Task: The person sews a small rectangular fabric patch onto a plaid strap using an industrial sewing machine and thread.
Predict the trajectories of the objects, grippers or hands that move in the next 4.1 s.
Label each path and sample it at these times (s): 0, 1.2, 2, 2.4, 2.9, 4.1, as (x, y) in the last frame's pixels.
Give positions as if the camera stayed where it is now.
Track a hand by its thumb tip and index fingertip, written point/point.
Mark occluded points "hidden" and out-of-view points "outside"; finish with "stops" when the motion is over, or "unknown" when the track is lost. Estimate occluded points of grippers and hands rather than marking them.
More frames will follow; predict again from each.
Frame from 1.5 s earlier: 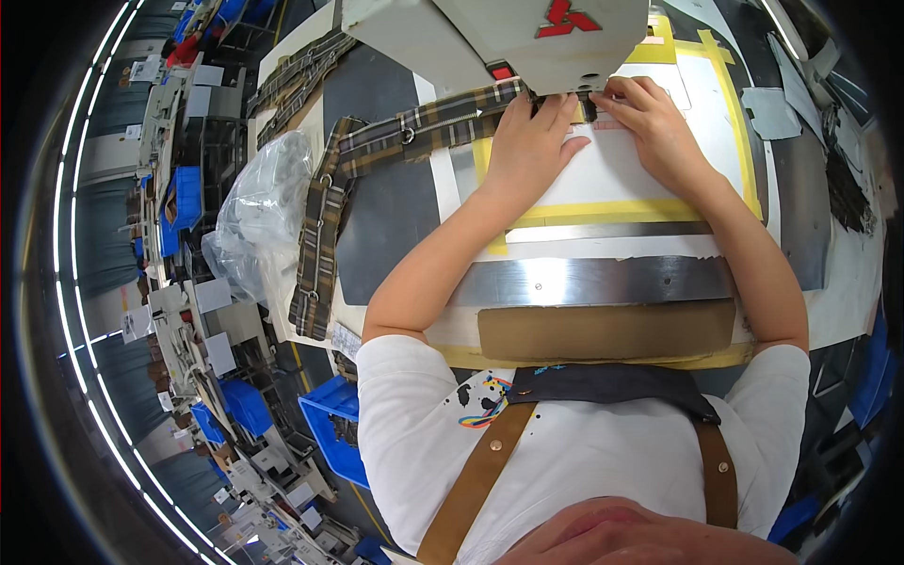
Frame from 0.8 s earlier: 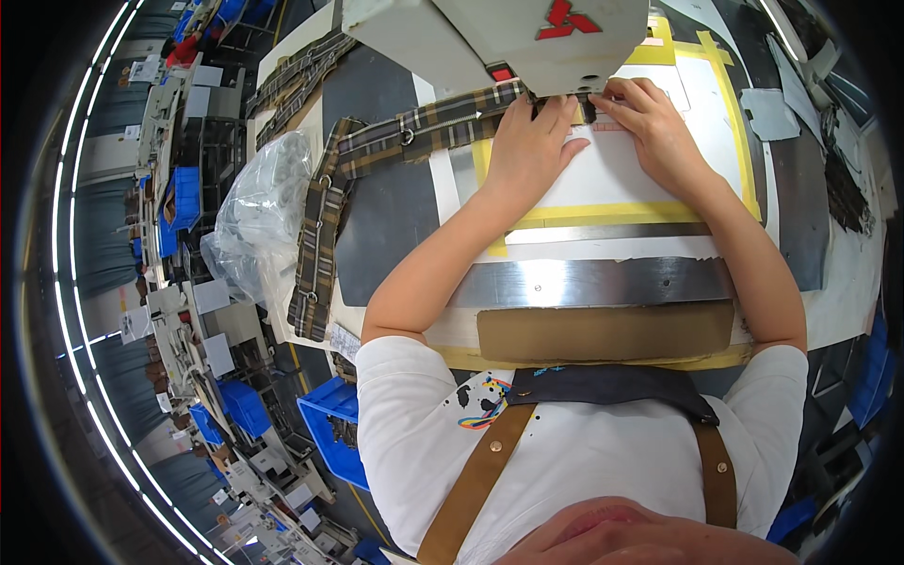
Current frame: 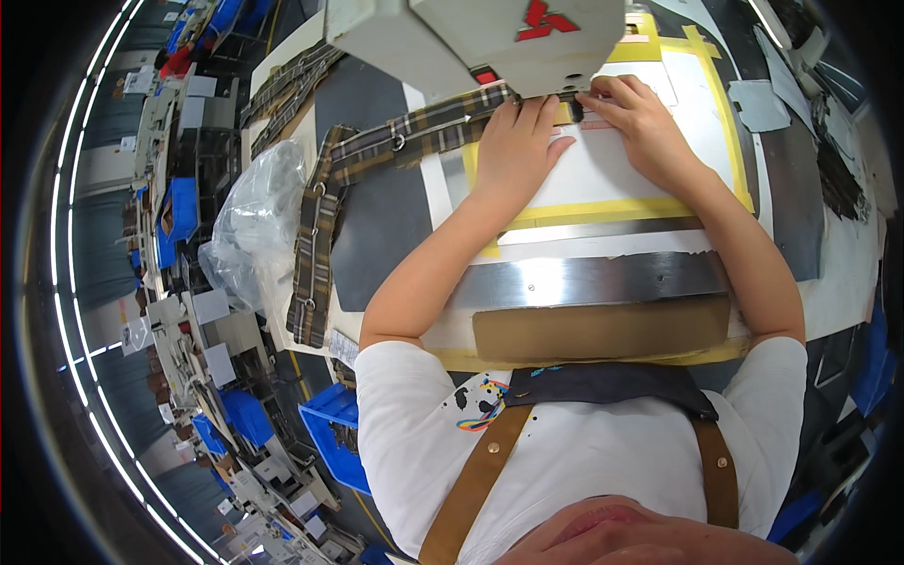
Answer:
left hand: (570, 143)/(559, 99) (556, 138)/(555, 99) (553, 132)/(555, 100) (552, 133)/(556, 99) (556, 134)/(559, 100) (546, 130)/(554, 99)
right hand: (618, 120)/(591, 97) (602, 136)/(588, 105) (606, 139)/(592, 103) (636, 122)/(609, 108) (627, 118)/(598, 104) (612, 120)/(588, 102)

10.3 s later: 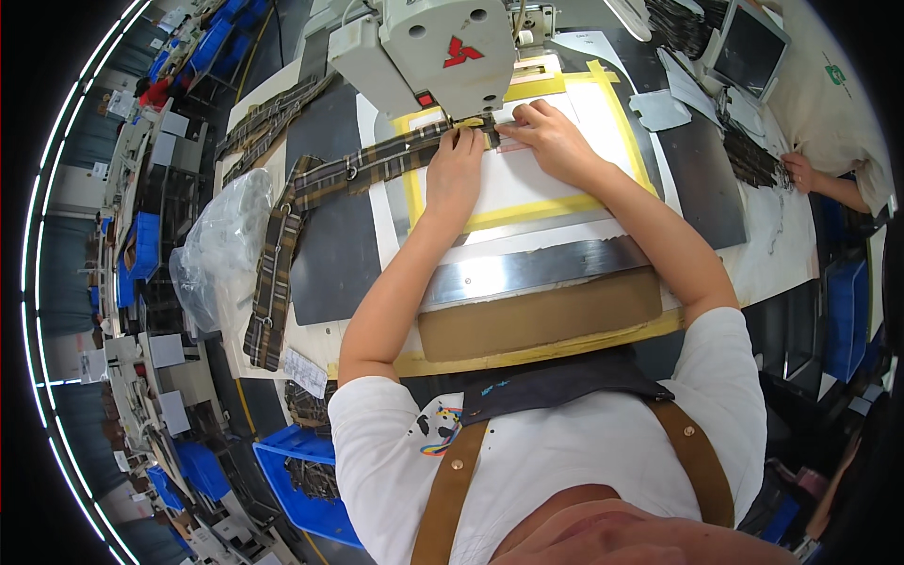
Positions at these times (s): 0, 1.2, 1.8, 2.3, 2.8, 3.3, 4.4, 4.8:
gray-backed fabric patch: (660, 109) (660, 109) (660, 109) (660, 109) (660, 109) (660, 109) (655, 105) (656, 132)
left hand: (472, 155)/(479, 130) (474, 157)/(482, 130) (475, 153)/(483, 129) (473, 148)/(480, 127) (472, 147)/(479, 127) (476, 156)/(483, 135) (474, 166)/(481, 143) (608, 188)/(617, 165)
right hand: (530, 140)/(503, 128) (528, 138)/(507, 126) (526, 139)/(505, 127) (523, 135)/(503, 122) (522, 135)/(503, 122) (528, 136)/(509, 125) (655, 130)/(657, 127) (660, 151)/(662, 148)

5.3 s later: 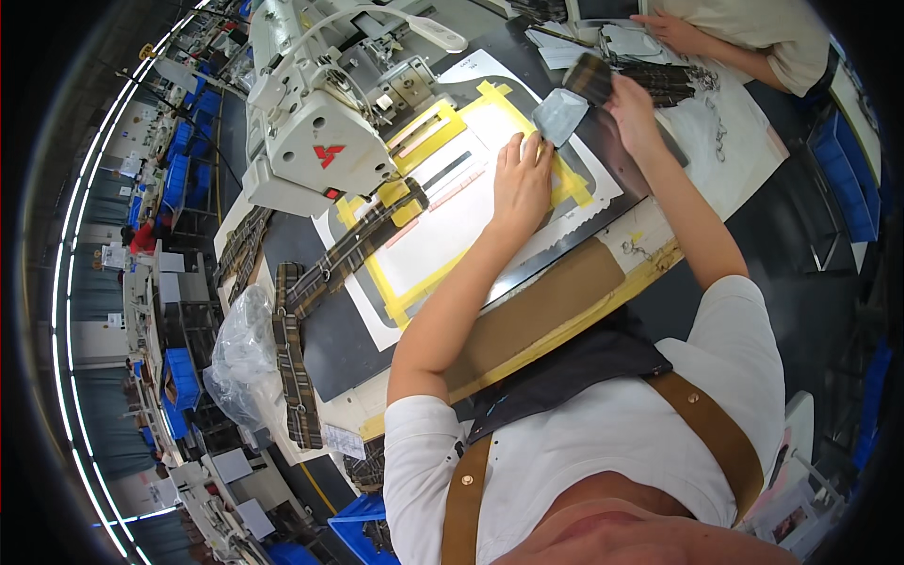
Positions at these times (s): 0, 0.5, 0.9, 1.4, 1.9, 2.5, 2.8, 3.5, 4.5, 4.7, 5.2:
gray-backed fabric patch: (589, 78) (522, 152) (454, 204) (464, 241) (466, 250) (465, 250) (466, 250) (480, 240) stops
left hand: (547, 162)/(549, 141) (507, 149)/(522, 147) (422, 206)/(430, 190) (431, 239)/(445, 231) (432, 246)/(447, 238) (434, 249)/(439, 239) (435, 248)/(441, 239) (451, 231)/(466, 223) (451, 236)/(457, 226) stops
right hand: (612, 76)/(606, 81) (530, 188)/(526, 182) (483, 175)/(482, 176) (488, 207)/(496, 212) (490, 215)/(494, 216) (488, 215)/(494, 216) (489, 213)/(495, 216) (497, 216)/(508, 214) stops

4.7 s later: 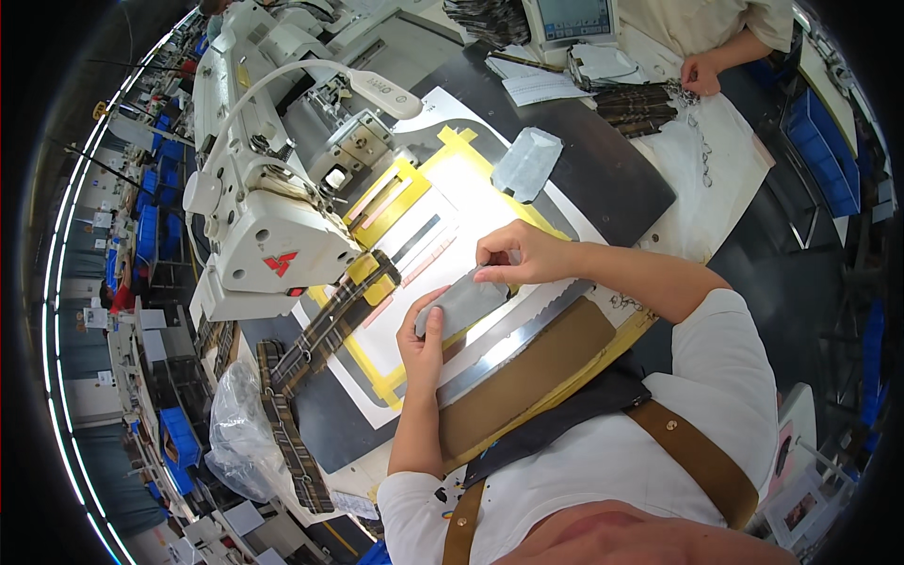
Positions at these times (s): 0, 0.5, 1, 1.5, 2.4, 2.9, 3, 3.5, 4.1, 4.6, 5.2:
gray-backed fabric patch: (462, 302) (464, 302) (467, 296) (467, 272) (374, 278) (359, 281) (354, 283) (409, 314) stops
left hand: (437, 306)/(443, 291) (438, 305)/(443, 291) (442, 301)/(446, 286) (453, 293)/(430, 266) (354, 300)/(357, 284) (333, 299)/(337, 285) (327, 302)/(332, 287) (375, 321)/(382, 305) (391, 269)/(392, 251) (378, 280)/(377, 254) (339, 295)/(335, 282)
right hand: (480, 284)/(492, 278) (480, 283)/(492, 276) (478, 273)/(493, 267) (480, 242)/(488, 240) (482, 253)/(478, 252) stops

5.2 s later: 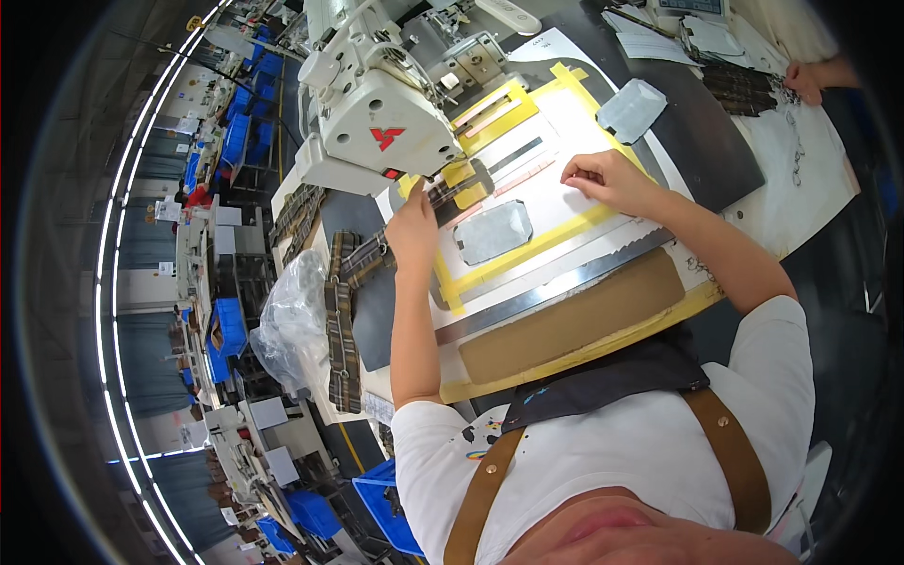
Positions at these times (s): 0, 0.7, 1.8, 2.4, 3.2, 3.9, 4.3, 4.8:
gray-backed fabric patch: (493, 232) (501, 228) (530, 221) (542, 219) (546, 210) (453, 191) (455, 193) (462, 190)
left hand: (428, 198)/(427, 185) (506, 238)/(486, 214) (542, 205)/(527, 196) (544, 186)/(542, 190) (542, 193)/(538, 190) (427, 194)/(439, 189) (432, 195)/(439, 188) (438, 192)/(442, 186)
right hand: (571, 184)/(571, 183) (574, 184)/(573, 181) (561, 206)/(567, 201) (565, 201)/(572, 200) (568, 188)/(558, 174) (574, 189)/(560, 188) stops

